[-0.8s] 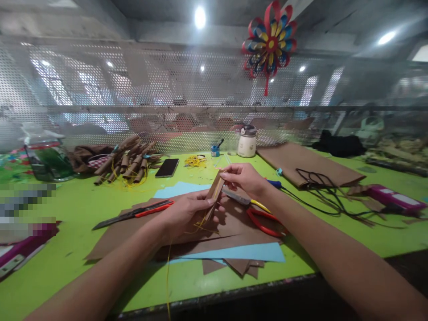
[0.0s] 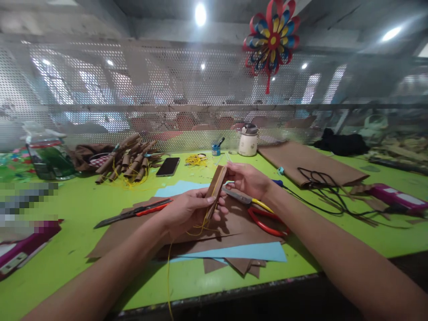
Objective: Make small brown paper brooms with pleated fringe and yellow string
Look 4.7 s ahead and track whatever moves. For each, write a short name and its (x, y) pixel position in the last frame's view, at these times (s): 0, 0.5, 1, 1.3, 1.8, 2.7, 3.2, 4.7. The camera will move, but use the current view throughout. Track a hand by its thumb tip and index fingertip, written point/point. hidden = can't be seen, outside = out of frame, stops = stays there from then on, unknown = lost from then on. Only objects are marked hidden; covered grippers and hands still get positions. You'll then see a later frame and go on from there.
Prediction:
folded brown paper strip with yellow string: (214, 191) (212, 187) (215, 190) (216, 192) (212, 189) (213, 193) (206, 184) (195, 178)
left hand: (218, 201)/(226, 196) (216, 198)/(225, 190) (219, 201)/(226, 198) (220, 202)/(226, 200) (217, 199)/(222, 199) (216, 195)/(221, 199) (211, 188)/(220, 186) (198, 180)/(205, 179)
right hand: (226, 165)/(222, 172) (224, 167)/(219, 172) (225, 169)/(226, 170) (225, 171)/(227, 172) (215, 177)/(216, 174) (213, 179)/(213, 179) (215, 180)/(214, 184) (217, 183)/(210, 183)

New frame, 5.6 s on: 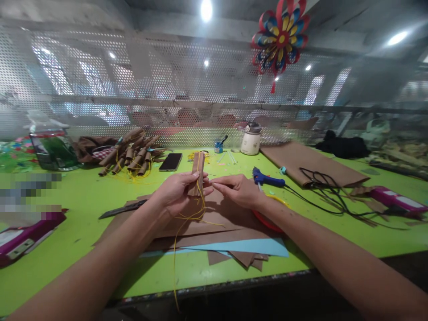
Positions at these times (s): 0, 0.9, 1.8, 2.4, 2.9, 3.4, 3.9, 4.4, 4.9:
folded brown paper strip with yellow string: (197, 175) (198, 174) (195, 171) (199, 172) (198, 175) (198, 178) (208, 183) (215, 186) (214, 180)
left hand: (199, 177)/(205, 175) (202, 178)/(210, 175) (198, 173)/(205, 171) (202, 175)/(210, 174) (201, 176)/(209, 177) (203, 180)/(208, 179) (213, 184)/(218, 185) (220, 187)/(224, 191) (214, 183)/(223, 185)
right hand: (216, 187)/(208, 185) (210, 193)/(204, 183) (216, 186)/(208, 179) (218, 179)/(220, 181) (228, 165)/(233, 170) (243, 266)/(222, 265) (224, 171)/(225, 177) (230, 161)/(224, 170) (229, 168)/(225, 169)

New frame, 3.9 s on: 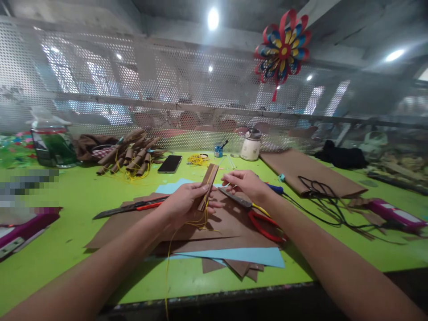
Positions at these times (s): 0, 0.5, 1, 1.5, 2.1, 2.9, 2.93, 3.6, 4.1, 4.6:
folded brown paper strip with yellow string: (207, 187) (213, 191) (213, 185) (213, 186) (215, 188) (209, 178) (209, 178) (191, 174) (192, 177) (198, 182)
left hand: (211, 189)/(217, 190) (218, 193)/(223, 196) (213, 188)/(222, 191) (214, 190)/(223, 191) (216, 191)/(224, 196) (213, 185)/(222, 181) (213, 185)/(223, 182) (193, 176)/(199, 174) (196, 179)/(201, 179) (201, 183)/(206, 183)
right hand: (223, 176)/(224, 182) (229, 166)/(224, 175) (229, 173)/(224, 174) (224, 177)/(225, 179) (226, 173)/(225, 173) (209, 196)/(208, 199) (207, 198)/(206, 202) (200, 287)/(199, 293) (227, 207)/(232, 209) (239, 171)/(241, 174)

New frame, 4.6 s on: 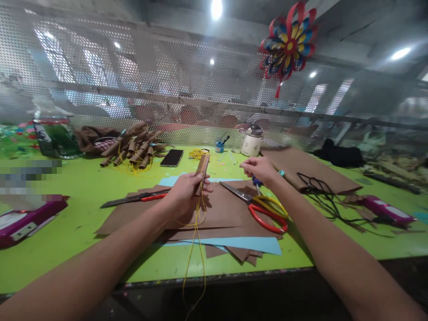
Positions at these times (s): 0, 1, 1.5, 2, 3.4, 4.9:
folded brown paper strip with yellow string: (201, 175) (203, 173) (201, 171) (206, 177) (214, 179) (214, 179)
blue hot glue gun: (257, 181) (257, 181) (258, 176) (259, 158) (249, 155) (254, 154)
left hand: (204, 176)/(209, 177) (209, 177)/(211, 178) (206, 176)/(210, 173) (210, 180)/(214, 179) (217, 183)/(221, 183) (218, 184)/(221, 184)
right hand: (240, 165)/(242, 169) (257, 167)/(256, 171) (257, 179)/(258, 176) (263, 165)/(255, 167) (254, 167)/(253, 185) (257, 163)/(253, 178)

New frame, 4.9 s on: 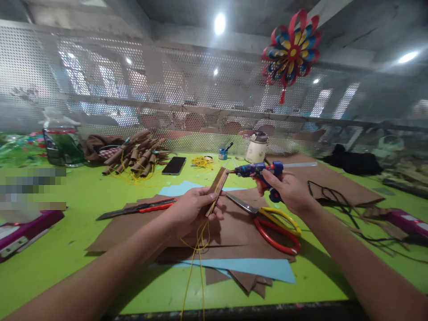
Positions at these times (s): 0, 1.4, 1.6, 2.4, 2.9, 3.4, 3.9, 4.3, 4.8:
right hand: (264, 173)/(259, 189) (261, 178)/(261, 195) (258, 182)/(260, 198) (259, 176)/(257, 196) (262, 172)/(259, 188) (265, 168)/(262, 185) stops

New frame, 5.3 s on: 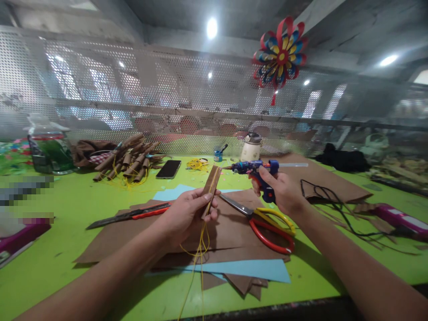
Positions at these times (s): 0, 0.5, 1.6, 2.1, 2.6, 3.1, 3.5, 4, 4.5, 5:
blue hot glue gun: (257, 169) (257, 169) (259, 170) (258, 171) (258, 171) (254, 173) (250, 176) (250, 180) stops
right hand: (260, 170)/(257, 185) (260, 170)/(256, 187) (263, 170)/(254, 180) (263, 169)/(253, 178) (262, 169)/(253, 180) (257, 173)/(250, 185) (253, 177)/(244, 186) (253, 180)/(245, 191) (253, 183)/(245, 193) (252, 185)/(249, 200)

